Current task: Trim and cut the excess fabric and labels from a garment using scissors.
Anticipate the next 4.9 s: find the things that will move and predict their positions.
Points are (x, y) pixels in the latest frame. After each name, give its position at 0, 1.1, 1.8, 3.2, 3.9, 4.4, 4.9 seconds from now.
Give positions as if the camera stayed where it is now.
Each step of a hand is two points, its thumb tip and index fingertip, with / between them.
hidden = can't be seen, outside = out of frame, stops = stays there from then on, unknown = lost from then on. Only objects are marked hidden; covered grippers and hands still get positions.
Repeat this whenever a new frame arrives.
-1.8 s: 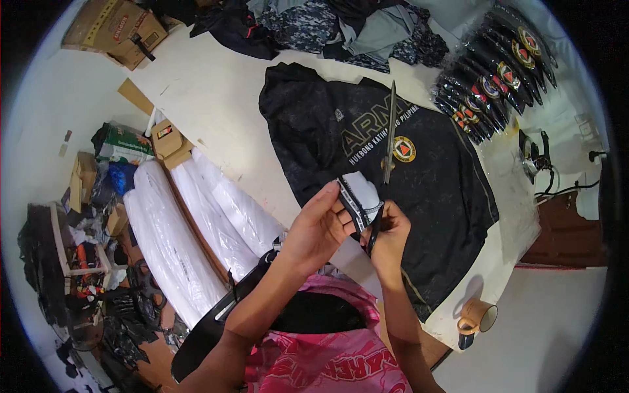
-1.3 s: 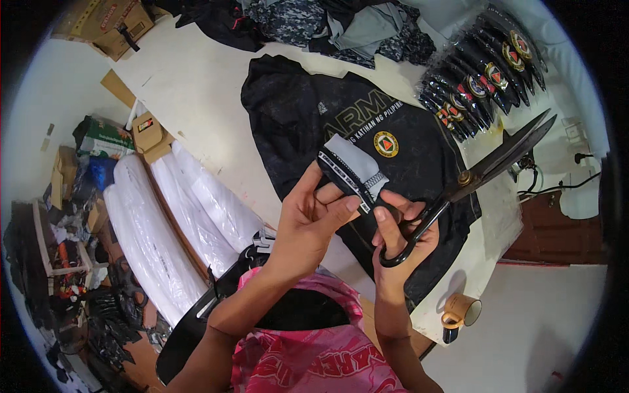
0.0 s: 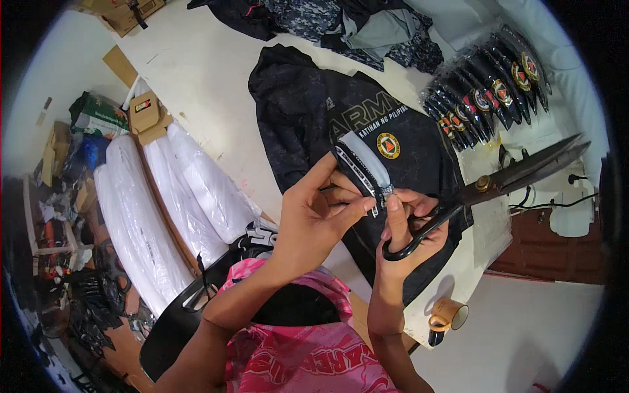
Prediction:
black ARMY hoodie: (364, 147) (361, 182) (358, 193) (347, 134) (360, 163) (368, 168) (363, 159)
large black-handled tailor scissors: (483, 185) (423, 207) (433, 210) (488, 161) (385, 213) (369, 245) (375, 243)
left hand: (369, 205)/(356, 154) (347, 145)/(328, 100) (350, 167)/(315, 96) (360, 172)/(334, 121) (341, 154)/(345, 144) (338, 163)/(339, 156) (322, 167)/(327, 156)
right hand: (391, 200)/(416, 208) (387, 238)/(425, 243) (417, 228)/(434, 249) (389, 194)/(414, 203) (358, 272)/(368, 260) (362, 307)/(364, 287) (371, 301)/(372, 288)

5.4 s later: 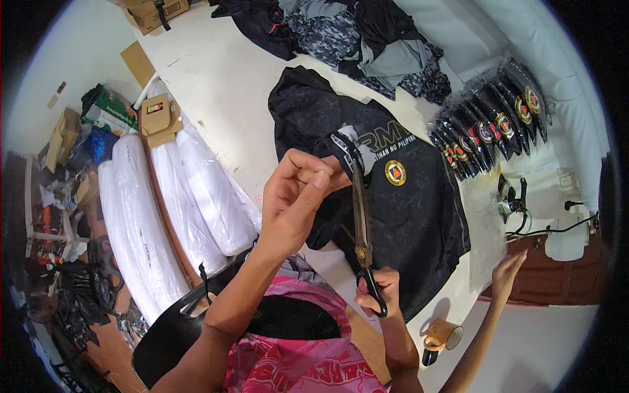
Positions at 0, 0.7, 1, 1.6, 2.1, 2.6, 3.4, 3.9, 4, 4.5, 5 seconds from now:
black ARMY hoodie: (378, 187) (379, 189) (379, 189) (394, 193) (404, 203) (388, 183) (387, 184) (383, 185) (383, 186) (379, 185) (379, 181)
large black-handled tailor scissors: (363, 250) (358, 260) (357, 261) (338, 251) (320, 226) (423, 167) (429, 196) (418, 207) (429, 210) (412, 237) (427, 232)
left hand: (320, 173)/(322, 171) (310, 173)/(315, 164) (307, 172)/(313, 165) (299, 179)/(305, 162) (295, 184)/(300, 165) (348, 245)/(343, 233) (333, 213)/(346, 213) (335, 211)/(350, 205) (334, 207)/(349, 204) (358, 226)/(355, 201) (364, 222)/(355, 187)
right hand: (352, 300)/(365, 298) (355, 312)/(365, 300) (353, 312)/(363, 301) (331, 307)/(349, 295) (322, 292)/(346, 283) (380, 209)/(377, 218) (380, 239)/(395, 245) (377, 242)/(386, 253) (383, 244)/(392, 254) (366, 270)/(382, 274) (379, 270)/(391, 272)

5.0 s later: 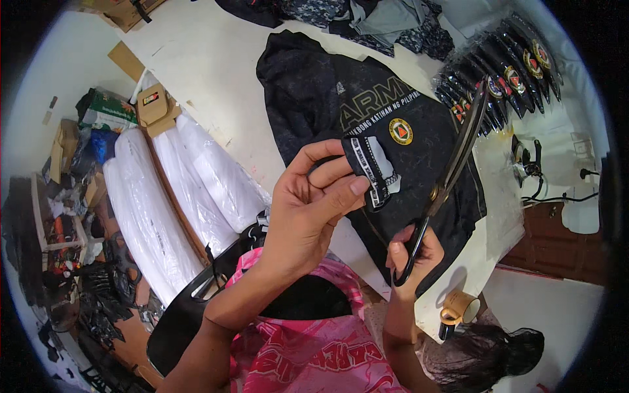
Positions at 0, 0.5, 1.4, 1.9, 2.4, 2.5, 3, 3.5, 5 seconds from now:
black ARMY hoodie: (378, 138) (379, 153) (382, 159) (384, 162) (367, 163) (381, 158) (377, 171) (388, 171) (388, 172)
large black-handled tailor scissors: (438, 195) (396, 151) (430, 123) (416, 132) (410, 133) (416, 135) (442, 143) (437, 137) (328, 145)
left hand: (359, 184)/(346, 144) (329, 229)/(322, 189) (365, 270)/(364, 252) (374, 238)/(382, 226) (383, 61)/(368, 53) (395, 48)/(387, 44) (349, 132)/(341, 117) (325, 133)/(323, 123) (303, 182)/(298, 178)
right hand: (386, 239)/(400, 240) (350, 216)/(372, 212) (404, 148)/(409, 160) (395, 152)/(403, 168) (390, 154)/(399, 167) (394, 154)/(402, 167) (416, 153)/(420, 167) (414, 150)/(417, 165) (332, 193)/(343, 183)

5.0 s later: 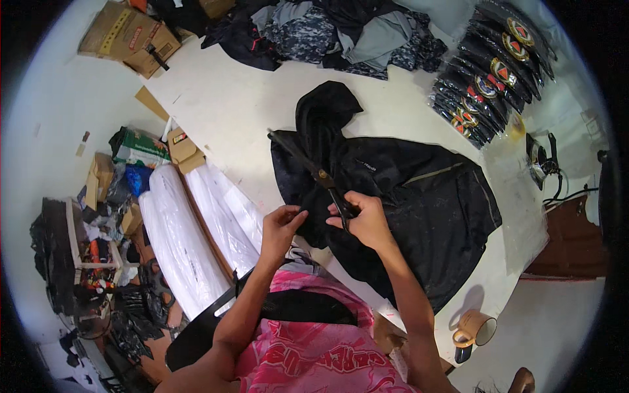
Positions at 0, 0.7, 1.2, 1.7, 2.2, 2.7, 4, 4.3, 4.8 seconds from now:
black ARMY hoodie: (388, 196) (400, 204) (394, 204) (393, 198) (388, 210) (365, 217) (398, 205) (400, 200) (400, 198)
large black-handled tailor scissors: (322, 177) (347, 161) (379, 151) (371, 162) (425, 183) (436, 199) (511, 209) (507, 200) (495, 204)
left hand: (304, 213)/(300, 209) (330, 188)/(325, 202) (313, 195)/(323, 193) (298, 182)/(320, 158) (319, 230)/(323, 128) (301, 209)/(259, 97) (399, 236)/(374, 156) (393, 223)/(357, 146) (392, 230)/(366, 156)
right hand: (329, 221)/(340, 210) (340, 209)/(350, 203) (353, 200)/(361, 196) (347, 212)/(355, 211) (372, 244)/(398, 233) (386, 248)/(417, 221) (411, 234)/(441, 236) (418, 232)/(443, 236) (408, 225)/(435, 231)

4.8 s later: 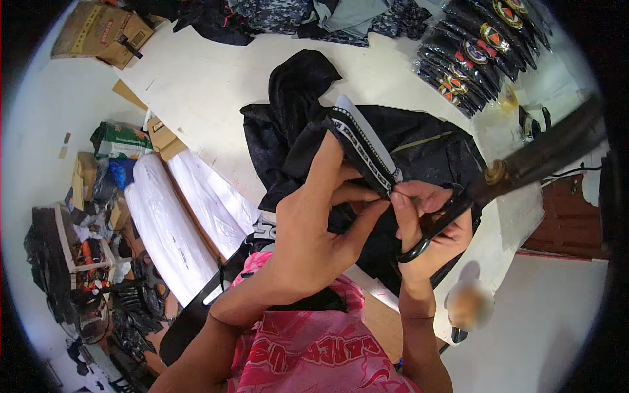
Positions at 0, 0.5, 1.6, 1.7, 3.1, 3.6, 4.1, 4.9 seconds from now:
black ARMY hoodie: (383, 167) (380, 158) (358, 170) (358, 170) (329, 160) (331, 160) (328, 160) (334, 163)
large black-handled tailor scissors: (495, 174) (492, 168) (423, 140) (418, 144) (348, 257) (347, 263) (359, 267) (349, 265)
left hand: (375, 204)/(335, 117) (374, 187)/(320, 111) (317, 154)/(326, 148) (313, 155)/(322, 150) (287, 208)/(292, 205) (285, 207)/(289, 204) (279, 208)/(281, 207) (287, 213)/(290, 213)
right hand: (394, 198)/(425, 204) (390, 214)/(420, 215) (399, 225)/(404, 216) (396, 231)/(402, 223) (358, 313)/(365, 312) (353, 316)/(365, 314) (367, 327)/(372, 299) (355, 321)/(365, 309)

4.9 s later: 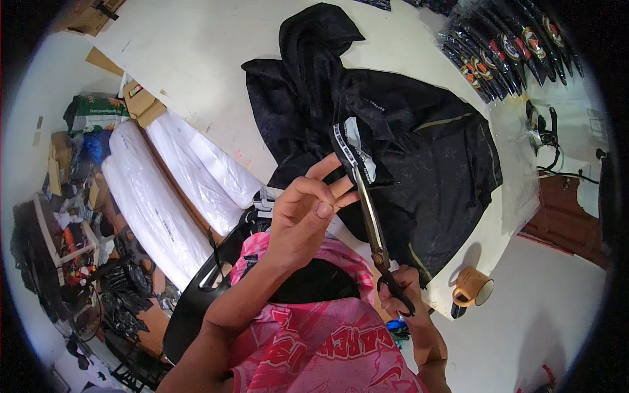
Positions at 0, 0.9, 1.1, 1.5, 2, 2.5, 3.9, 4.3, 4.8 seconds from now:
black ARMY hoodie: (388, 147) (402, 143) (405, 143) (410, 154) (405, 156) (405, 159) (407, 145) (380, 126) (409, 108)
large black-handled tailor scissors: (378, 253) (449, 135) (451, 139) (454, 148) (469, 176) (481, 240) stops
left hand: (326, 205)/(330, 203) (256, 186)/(267, 186) (176, 156)/(188, 137) (346, 204)/(358, 191) (369, 22)/(367, 17) (390, 113)/(400, 91) (374, 106)/(380, 85) (356, 62)/(358, 37) outside
right hand: (380, 310)/(386, 295) (383, 184)/(403, 190) (386, 191)/(404, 197) (390, 198)/(404, 203) (436, 203)/(433, 217) (458, 247)/(456, 253) (403, 198)/(431, 187) (479, 143)/(486, 143) (533, 145)/(535, 139)

